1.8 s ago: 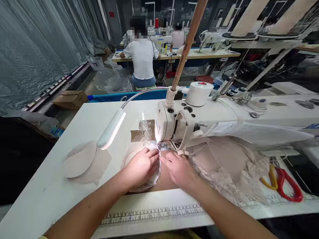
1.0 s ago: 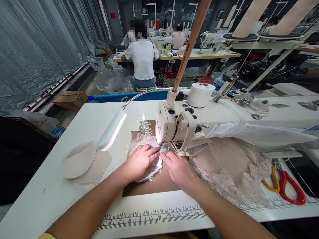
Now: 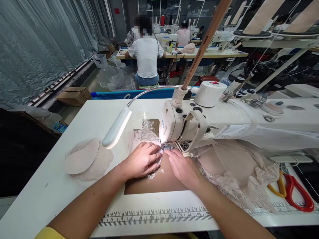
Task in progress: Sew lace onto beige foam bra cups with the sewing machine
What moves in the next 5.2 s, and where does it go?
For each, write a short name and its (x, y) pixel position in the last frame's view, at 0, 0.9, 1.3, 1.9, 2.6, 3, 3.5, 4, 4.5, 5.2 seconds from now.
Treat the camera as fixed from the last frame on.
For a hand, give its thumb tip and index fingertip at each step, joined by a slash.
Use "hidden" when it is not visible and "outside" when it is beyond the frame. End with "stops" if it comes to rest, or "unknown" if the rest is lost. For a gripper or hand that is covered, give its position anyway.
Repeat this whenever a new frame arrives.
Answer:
beige foam bra cup with lace: (145, 149) (145, 147) (145, 147) (146, 149) (145, 148) (145, 147) (145, 147) (145, 144) (145, 144) (142, 142)
left hand: (160, 165)/(164, 156) (161, 162)/(161, 161) (159, 161)/(158, 162) (157, 158)/(153, 162) (158, 164)/(162, 161) (158, 164)/(162, 161) (160, 164)/(163, 162) (160, 160)/(163, 154) (160, 166)/(162, 165) (157, 159)/(162, 156)
right hand: (172, 158)/(164, 151) (172, 163)/(161, 158) (172, 165)/(161, 161) (173, 160)/(163, 152) (175, 162)/(163, 157) (176, 162)/(164, 156) (173, 163)/(162, 157) (174, 161)/(163, 155) stops

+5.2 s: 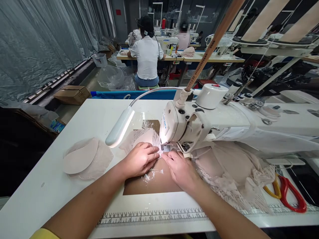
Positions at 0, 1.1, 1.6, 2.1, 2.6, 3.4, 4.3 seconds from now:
beige foam bra cup with lace: (142, 143) (126, 131) (129, 134) stops
beige foam bra cup with lace: (84, 158) (84, 158) (118, 171) (156, 185) (155, 178) (152, 173) (146, 168)
left hand: (157, 160)/(162, 157) (138, 140)/(142, 132) unknown
right hand: (172, 162)/(162, 155) (171, 161)/(162, 156) (171, 161)/(162, 157) (167, 173)/(165, 176) (168, 170)/(167, 170) (166, 164)/(163, 154) (175, 164)/(162, 160)

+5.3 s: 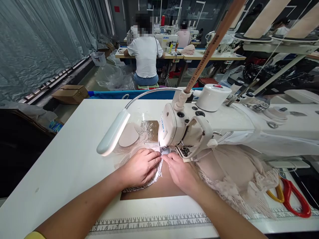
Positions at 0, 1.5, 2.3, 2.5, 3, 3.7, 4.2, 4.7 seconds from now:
beige foam bra cup with lace: (142, 167) (143, 155) (145, 154) (145, 153) (144, 152) (144, 150) (144, 151) (144, 148)
left hand: (158, 169)/(164, 160) (155, 160)/(160, 152) (157, 168)/(162, 160) (156, 167)/(163, 160) (158, 168)/(162, 157) (157, 169)/(161, 159) (158, 165)/(163, 159) (157, 162)/(162, 157)
right hand: (172, 163)/(161, 155) (170, 162)/(161, 155) (173, 165)/(161, 157) (173, 166)/(160, 159) (173, 167)/(161, 160) (172, 171)/(161, 170) (174, 174)/(163, 173) (173, 168)/(161, 164)

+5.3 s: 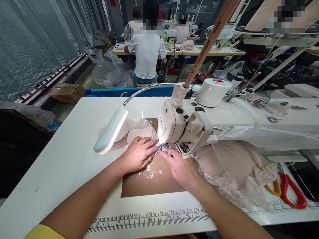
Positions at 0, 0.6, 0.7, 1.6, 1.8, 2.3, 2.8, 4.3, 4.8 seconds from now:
beige foam bra cup with lace: (142, 140) (140, 152) (140, 160) (143, 161) (143, 160) (142, 155) (140, 148) (132, 143) (143, 187)
left hand: (154, 155)/(161, 148) (154, 162)/(153, 154) (154, 163)/(154, 158) (159, 165)/(163, 154) (160, 165)/(163, 156) (159, 161)/(162, 154) (154, 156)/(160, 147) (148, 149)/(152, 144) (156, 218)/(168, 208)
right hand: (172, 160)/(160, 152) (173, 159)/(163, 152) (173, 159)/(163, 152) (173, 162)/(164, 161) (171, 167)/(163, 165) (171, 166)/(163, 162) (170, 162)/(161, 155) (191, 180)/(189, 183) (203, 185)/(187, 174)

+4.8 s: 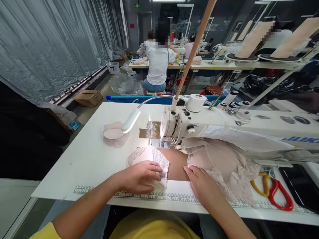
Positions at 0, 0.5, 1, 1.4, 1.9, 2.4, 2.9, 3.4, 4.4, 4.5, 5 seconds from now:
beige foam bra cup with lace: (146, 167) (147, 169) (147, 171) (147, 173) (149, 176) (148, 178) (149, 180) (149, 181) (152, 178) (153, 178) (155, 180)
small dark metal thread snips: hidden (191, 177) (161, 152) (162, 156) (162, 156) (161, 159) (162, 160) (162, 160) (164, 158) stops
left hand: (154, 189)/(163, 184) (152, 156)/(151, 153) (156, 156)/(159, 155) (158, 158)/(159, 160) (156, 158)/(160, 160) (158, 161)/(147, 163) (159, 163)/(147, 162) (158, 166)/(156, 166) (157, 164)/(154, 161) (155, 162)/(154, 158) (154, 163)/(157, 161)
right hand: (195, 177)/(183, 168) (193, 179)/(186, 178) (163, 153)/(158, 149) (160, 157)/(157, 155) (162, 158)/(160, 157) (158, 160)/(155, 159) (158, 162)/(156, 161) (156, 161)/(155, 152) (157, 163)/(157, 159) (156, 161)/(157, 159) (158, 162)/(159, 163)

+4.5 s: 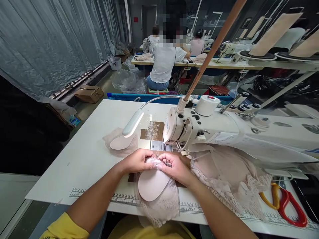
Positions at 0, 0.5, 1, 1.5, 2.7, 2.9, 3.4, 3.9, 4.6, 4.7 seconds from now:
beige foam bra cup with lace: (120, 142) (120, 142) (120, 142) (120, 142) (120, 142) (120, 142) (120, 142) (120, 144) (128, 167) (128, 167)
beige foam bra cup with lace: (154, 184) (157, 186) (159, 183) (158, 184) (154, 183) (154, 183) (155, 184) (171, 190) stops
small dark metal thread snips: (166, 163) (168, 164) (167, 160) (164, 162) (167, 162) (168, 164) (167, 163) (173, 164) (159, 157) (156, 157)
left hand: (157, 168)/(156, 162) (156, 169)/(159, 166) (163, 164)/(163, 166) (164, 165)/(154, 172) (161, 164)/(161, 164) (161, 165)/(163, 164) (162, 165)/(162, 167) (142, 152)/(139, 155) (142, 148)/(142, 150) (142, 148)/(141, 149)
right hand: (158, 166)/(159, 163) (160, 167)/(161, 167) (167, 161)/(163, 159) (161, 163)/(158, 165) (164, 164)/(161, 162) (162, 166)/(159, 163) (162, 165)/(158, 163) (164, 166)/(162, 156) (152, 164)/(151, 152) (147, 163)/(147, 153)

